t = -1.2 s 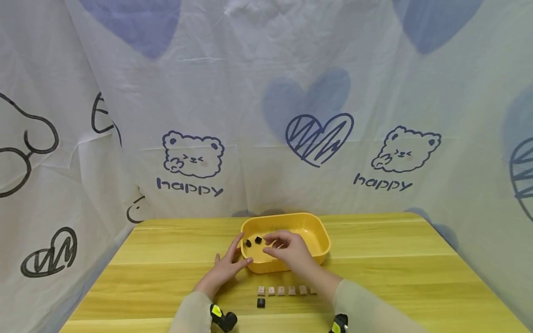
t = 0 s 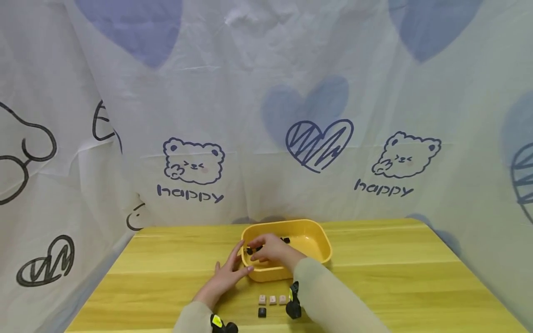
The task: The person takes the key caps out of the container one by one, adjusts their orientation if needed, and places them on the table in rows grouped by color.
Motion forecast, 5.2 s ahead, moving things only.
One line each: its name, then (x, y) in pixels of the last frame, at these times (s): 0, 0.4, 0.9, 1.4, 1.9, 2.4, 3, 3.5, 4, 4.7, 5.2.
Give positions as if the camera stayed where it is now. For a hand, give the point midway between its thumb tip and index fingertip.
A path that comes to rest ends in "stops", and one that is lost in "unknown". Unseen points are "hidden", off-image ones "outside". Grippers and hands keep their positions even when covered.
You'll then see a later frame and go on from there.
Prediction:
black keycap: (249, 251) (249, 256) (250, 260) (252, 259) (258, 256) (261, 259) (270, 287) (273, 309) stops
right hand: (248, 249) (249, 253) (249, 258) (250, 257) (255, 252) (256, 257) (265, 283) (268, 304) stops

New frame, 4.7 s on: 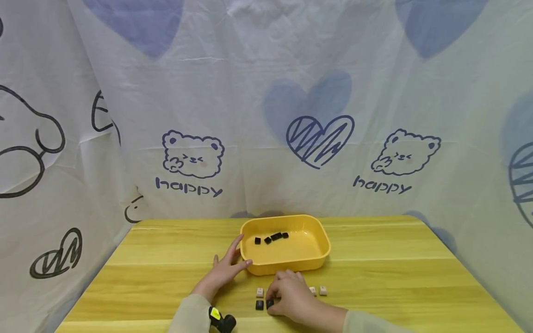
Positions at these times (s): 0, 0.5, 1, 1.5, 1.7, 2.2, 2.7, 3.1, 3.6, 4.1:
black keycap: (257, 240) (257, 240) (257, 240) (257, 240) (257, 240) (257, 240) (257, 242) (259, 238) (268, 240) (274, 257)
right hand: (264, 302) (264, 298) (260, 276) (257, 242) (257, 239) (255, 238) (255, 240) (256, 234) (264, 235) (271, 253)

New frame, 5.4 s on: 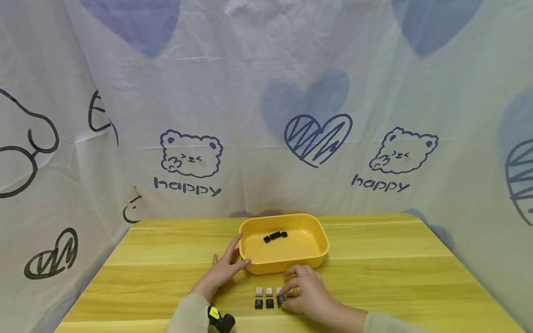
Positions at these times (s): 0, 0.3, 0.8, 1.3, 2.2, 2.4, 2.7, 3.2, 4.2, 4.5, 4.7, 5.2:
black keycap: (266, 239) (266, 239) (266, 239) (266, 239) (266, 239) (266, 239) (266, 239) (268, 240) (252, 252) stops
right hand: (277, 294) (277, 297) (277, 297) (277, 270) (269, 231) (267, 234) (265, 236) (264, 238) (265, 252) (257, 248) (254, 250) (251, 253)

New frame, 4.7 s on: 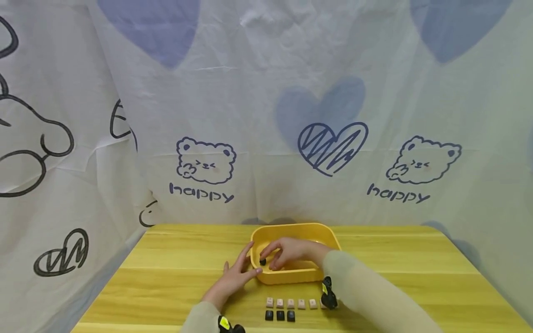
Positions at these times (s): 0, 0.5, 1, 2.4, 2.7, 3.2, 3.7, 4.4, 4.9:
black keycap: (262, 262) (263, 265) (267, 264) (304, 291) (305, 305) (302, 315) stops
right hand: (265, 259) (262, 262) (264, 261) (298, 287) (301, 301) (296, 311) (296, 310) (296, 311) (297, 287)

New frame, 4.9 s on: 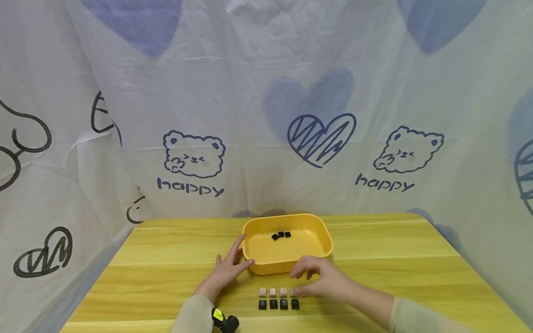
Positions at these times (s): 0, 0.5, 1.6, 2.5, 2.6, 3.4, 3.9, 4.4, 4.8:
black keycap: (287, 234) (287, 234) (287, 234) (288, 241) (289, 241) (292, 243) (292, 247) (299, 259) (307, 270)
right hand: (289, 276) (289, 242) (284, 231) (284, 240) (284, 241) (287, 240) (287, 244) (295, 256) (299, 265)

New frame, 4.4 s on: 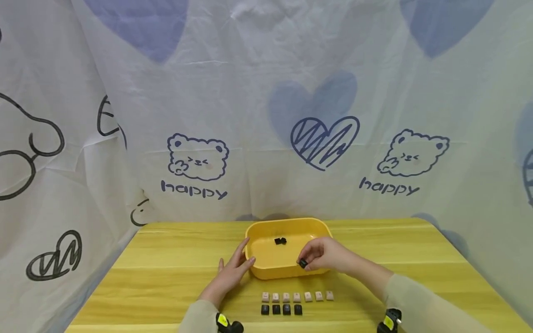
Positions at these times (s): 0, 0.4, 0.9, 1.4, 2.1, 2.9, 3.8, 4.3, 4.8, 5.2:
black keycap: (302, 263) (310, 274) (312, 295) (310, 306) stops
right hand: (298, 260) (303, 269) (307, 290) (304, 300) (305, 303) (301, 275) (288, 239) (285, 236) (281, 241) (283, 244)

